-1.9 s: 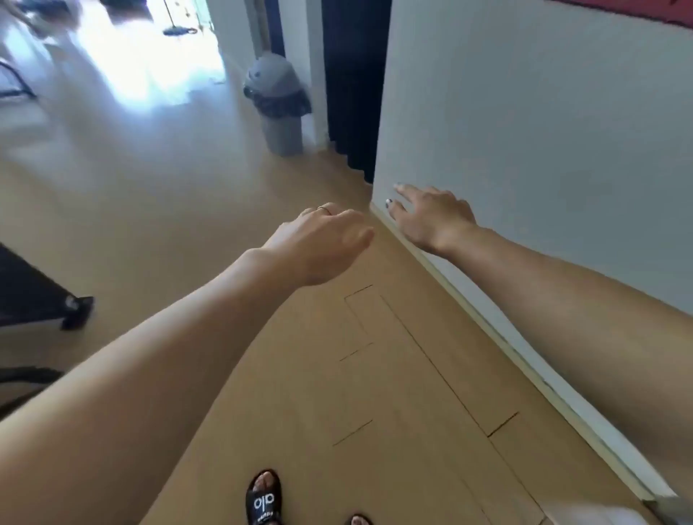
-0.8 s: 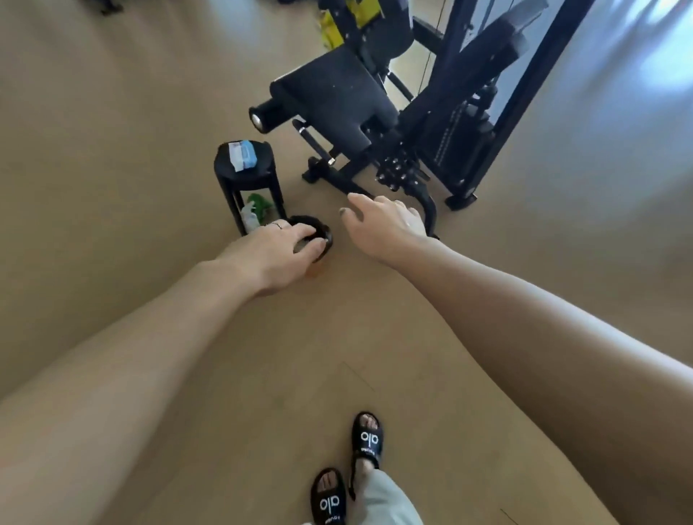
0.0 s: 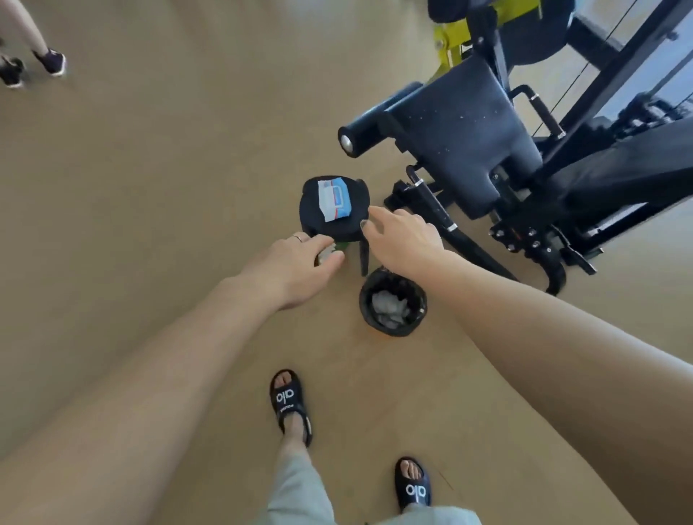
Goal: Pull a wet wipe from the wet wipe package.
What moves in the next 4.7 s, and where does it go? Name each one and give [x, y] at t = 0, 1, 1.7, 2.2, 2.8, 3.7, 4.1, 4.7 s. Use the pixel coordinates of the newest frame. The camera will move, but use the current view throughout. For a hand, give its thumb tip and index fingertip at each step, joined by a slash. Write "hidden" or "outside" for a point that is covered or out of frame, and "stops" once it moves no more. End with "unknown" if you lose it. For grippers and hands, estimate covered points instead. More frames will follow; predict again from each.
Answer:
left hand: [340, 248]/[334, 237] [315, 165]/[320, 160] [329, 198]/[341, 188] [330, 194]/[341, 191] [338, 196]/[339, 194] [339, 198]/[336, 199] [342, 199]/[339, 196] [338, 185]/[326, 189]
right hand: [368, 218]/[369, 211] [334, 172]/[342, 176] [345, 192]/[351, 193] [342, 194]/[360, 196] [350, 202]/[350, 204] [343, 199]/[346, 200] stops

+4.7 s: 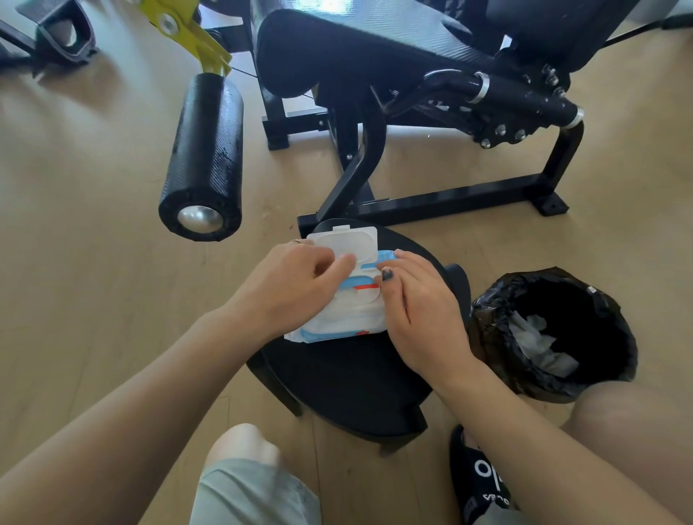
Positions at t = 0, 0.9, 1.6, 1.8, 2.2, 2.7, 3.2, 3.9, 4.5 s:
blue and white wet wipe package: [344, 300] [356, 309] [351, 305] [354, 309] [352, 306] [351, 310] [342, 306] [342, 304] [349, 301]
white wet wipe: hidden hidden hidden hidden hidden hidden [331, 271] [308, 259] [312, 271]
left hand: [346, 255]/[330, 292] [365, 279]/[361, 267] [350, 277]/[344, 280] [367, 283]/[359, 276] [353, 270]/[344, 279] [364, 274]/[351, 274] [321, 252]/[327, 267] [325, 208]/[337, 236] [338, 272]/[324, 285]
right hand: [389, 272]/[380, 273] [386, 275]/[378, 276] [384, 275]/[383, 276] [384, 275]/[382, 277] [384, 273]/[381, 277] [387, 272]/[382, 280] [384, 273]/[383, 282] [389, 272]/[383, 281] [368, 313]/[364, 306]

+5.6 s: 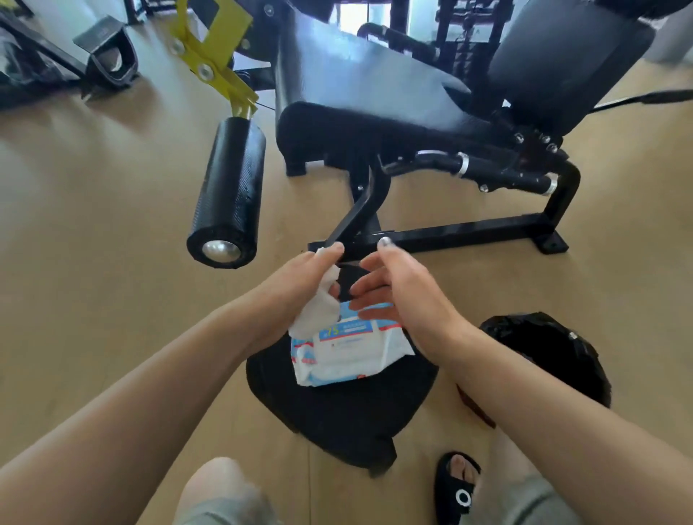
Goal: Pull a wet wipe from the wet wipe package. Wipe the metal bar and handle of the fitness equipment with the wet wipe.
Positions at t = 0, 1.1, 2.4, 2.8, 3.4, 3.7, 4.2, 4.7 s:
white wet wipe: [319, 301] hidden hidden outside hidden hidden hidden hidden

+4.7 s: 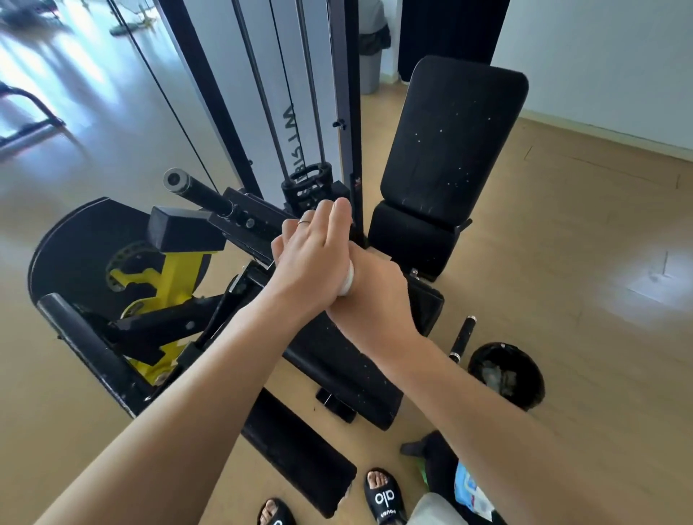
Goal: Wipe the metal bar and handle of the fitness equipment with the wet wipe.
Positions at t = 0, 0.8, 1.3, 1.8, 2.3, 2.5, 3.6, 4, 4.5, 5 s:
white wet wipe: hidden [412, 346] [405, 325] [425, 304] [435, 316] [446, 307] [440, 311] [413, 331] [403, 341] [371, 329]
left hand: [340, 211]/[347, 215] [346, 218]/[372, 237] [389, 194]/[383, 241] [381, 214]/[385, 260] [383, 217]/[385, 258] [383, 218]/[385, 259] [379, 214]/[381, 256] [313, 244]/[330, 260] [386, 369]/[391, 374] [346, 315]/[355, 316]
right hand: [322, 277]/[327, 268] [416, 352]/[418, 306] [380, 344]/[419, 287] [399, 314]/[444, 282] [410, 313]/[449, 301] [426, 310]/[450, 299] [414, 316]/[449, 301] [374, 344]/[418, 316] [413, 337]/[407, 324] [415, 312]/[412, 289]

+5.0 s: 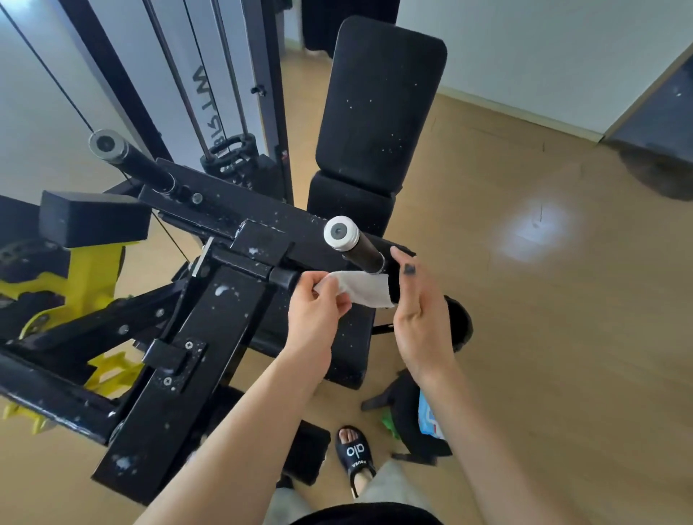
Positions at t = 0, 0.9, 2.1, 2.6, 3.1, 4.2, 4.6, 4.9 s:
white wet wipe: [361, 288] [376, 293] [364, 280] [333, 289] [308, 296] [333, 283] [299, 268] [354, 294]
left hand: [330, 281]/[338, 281] [366, 277]/[363, 273] [380, 288]/[381, 293] unknown
right hand: [412, 261]/[393, 245] [398, 231]/[365, 252] [363, 212]/[351, 260] [363, 211]/[348, 257] [364, 214]/[353, 261] stops

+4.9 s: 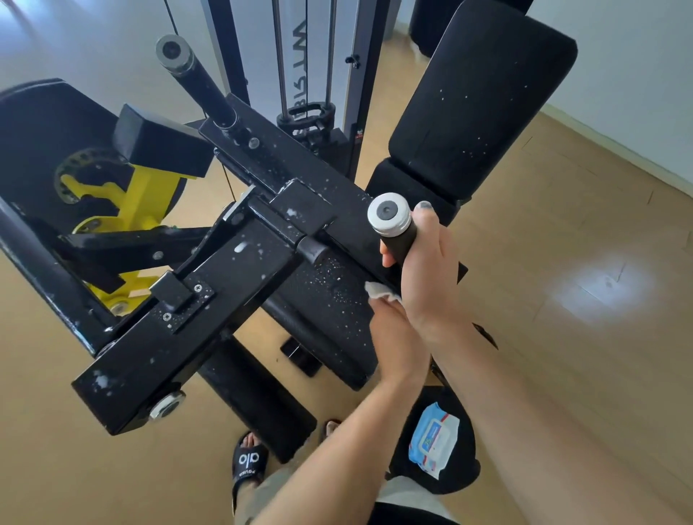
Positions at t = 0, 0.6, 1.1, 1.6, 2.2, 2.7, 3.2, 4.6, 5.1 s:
white wet wipe: [382, 292] [375, 259] [380, 209] [368, 200] [312, 189] [287, 210] [308, 254] [300, 214] [271, 222]
left hand: [404, 305]/[399, 302] [343, 251]/[358, 239] [362, 209]/[371, 198] [351, 202]/[353, 200] [298, 183]/[302, 189] [287, 202]/[290, 212] [293, 239]/[294, 240] [329, 257]/[343, 246] [256, 216]/[288, 206]
right hand: [419, 210]/[394, 253] [444, 203]/[382, 238] [445, 184]/[386, 228] [449, 195]/[393, 232] [448, 207]/[395, 228] [466, 217]/[396, 225] [459, 220]/[405, 218] [439, 218]/[402, 225] [437, 234]/[397, 223]

